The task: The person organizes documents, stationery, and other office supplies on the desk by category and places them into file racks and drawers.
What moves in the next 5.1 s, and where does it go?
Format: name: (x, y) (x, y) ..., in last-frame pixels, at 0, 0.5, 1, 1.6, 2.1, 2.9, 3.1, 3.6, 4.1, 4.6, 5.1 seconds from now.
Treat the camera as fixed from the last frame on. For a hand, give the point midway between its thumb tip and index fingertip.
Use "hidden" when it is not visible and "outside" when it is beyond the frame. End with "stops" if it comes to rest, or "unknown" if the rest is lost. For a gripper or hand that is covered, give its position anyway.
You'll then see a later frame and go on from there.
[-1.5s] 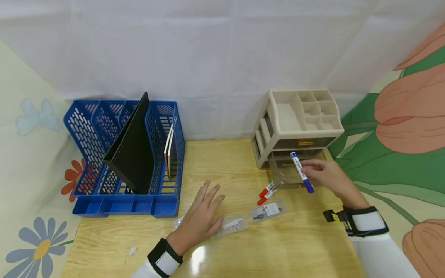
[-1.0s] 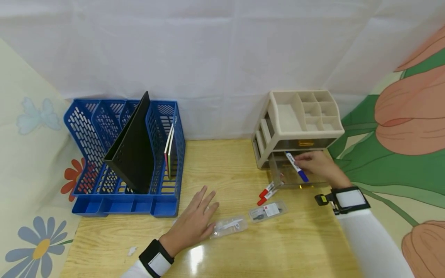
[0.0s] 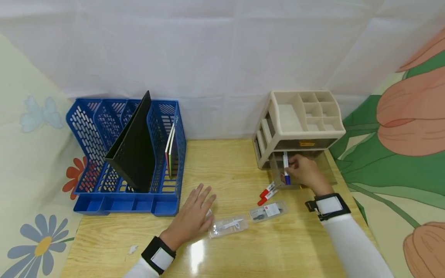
red-capped whiteboard marker: (272, 193) (272, 193) (272, 193) (272, 193) (274, 195) (267, 201) (260, 202) (248, 201) (245, 189) (249, 189) (277, 184)
left hand: (223, 207) (227, 203) (237, 198) (246, 198) (249, 201) (250, 200) (252, 201) (249, 201) (243, 197) (248, 199) (238, 198)
right hand: (298, 166) (299, 170) (295, 201) (291, 196) (289, 193) (281, 202) (273, 202) (263, 201) (268, 187) (260, 189) (287, 182)

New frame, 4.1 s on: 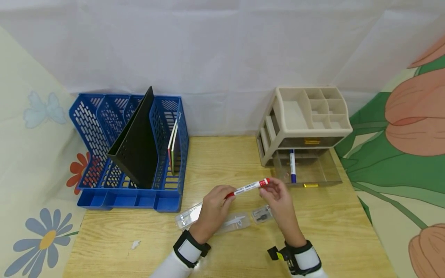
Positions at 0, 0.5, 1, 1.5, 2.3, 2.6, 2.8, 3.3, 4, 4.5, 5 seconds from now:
red-capped whiteboard marker: (248, 188) (252, 188) (280, 183) (305, 177) (305, 166) (301, 166) (296, 166) (289, 166) stops
left hand: (246, 195) (251, 198) (240, 196) (230, 198) (223, 203) (221, 204) (219, 204) (214, 205) (218, 197) (225, 189) (233, 191)
right hand: (271, 186) (263, 187) (291, 181) (313, 170) (314, 162) (309, 162) (305, 163) (300, 163) (300, 192) (289, 202) (293, 194)

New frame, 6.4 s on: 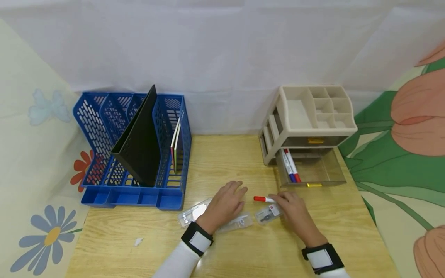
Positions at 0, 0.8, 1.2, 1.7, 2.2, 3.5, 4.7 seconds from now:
red-capped whiteboard marker: (271, 201) (249, 195) (249, 192) (260, 191) (288, 184) (303, 165) (298, 161)
left hand: (255, 196) (249, 199) (249, 199) (248, 202) (233, 203) (222, 211) (223, 206)
right hand: (283, 201) (261, 192) (265, 187) (271, 184) (299, 173) (309, 158) (329, 169)

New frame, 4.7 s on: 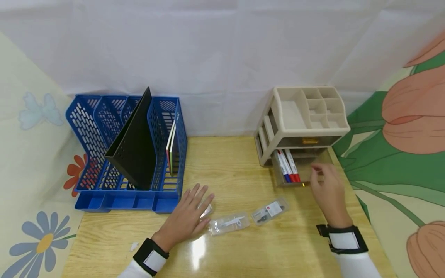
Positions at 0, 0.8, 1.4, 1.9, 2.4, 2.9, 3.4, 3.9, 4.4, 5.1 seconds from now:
translucent drawer with gold handle: (305, 168) (306, 166) (301, 158) (298, 153) stops
translucent drawer with gold handle: hidden hidden hidden (289, 162) (289, 162) (290, 162) (293, 168) (296, 175) stops
left hand: (219, 208) (215, 205) (216, 207) (218, 208) (220, 209) (229, 204) (231, 202) (228, 204) (218, 209) (207, 212)
right hand: (324, 169) (325, 183) (317, 165) (316, 153) (312, 161) (304, 161) unknown

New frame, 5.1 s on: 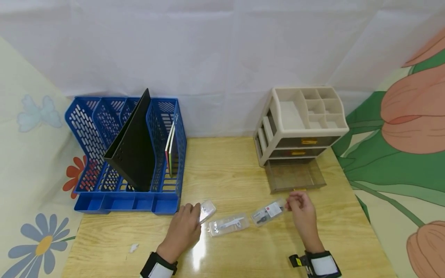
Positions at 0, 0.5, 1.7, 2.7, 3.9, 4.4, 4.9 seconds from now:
clear plastic compass case: (200, 215) (210, 195) (233, 211) (286, 176) (276, 174) stops
left hand: (207, 213) (218, 195) (240, 208) (212, 204) (218, 212) (222, 215) (236, 224)
right hand: (300, 196) (266, 199) (248, 211) (300, 183) (289, 175) (288, 175) (283, 180)

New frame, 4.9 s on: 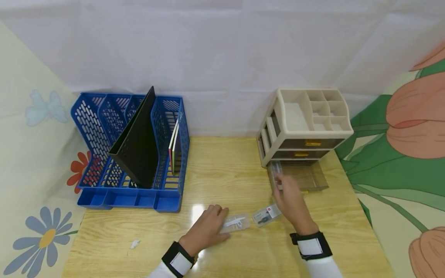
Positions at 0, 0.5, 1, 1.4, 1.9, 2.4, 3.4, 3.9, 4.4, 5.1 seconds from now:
clear plastic compass case: (230, 225) (229, 217) (228, 206) (232, 205) (238, 205) (258, 190) (290, 177) (299, 176) (295, 172) (291, 174)
left hand: (237, 224) (234, 218) (235, 206) (242, 206) (239, 195) (222, 184) (210, 200) (214, 212) stops
right hand: (285, 181) (265, 195) (248, 209) (250, 207) (256, 205) (276, 196) (307, 189) (315, 181) (310, 176) (304, 176)

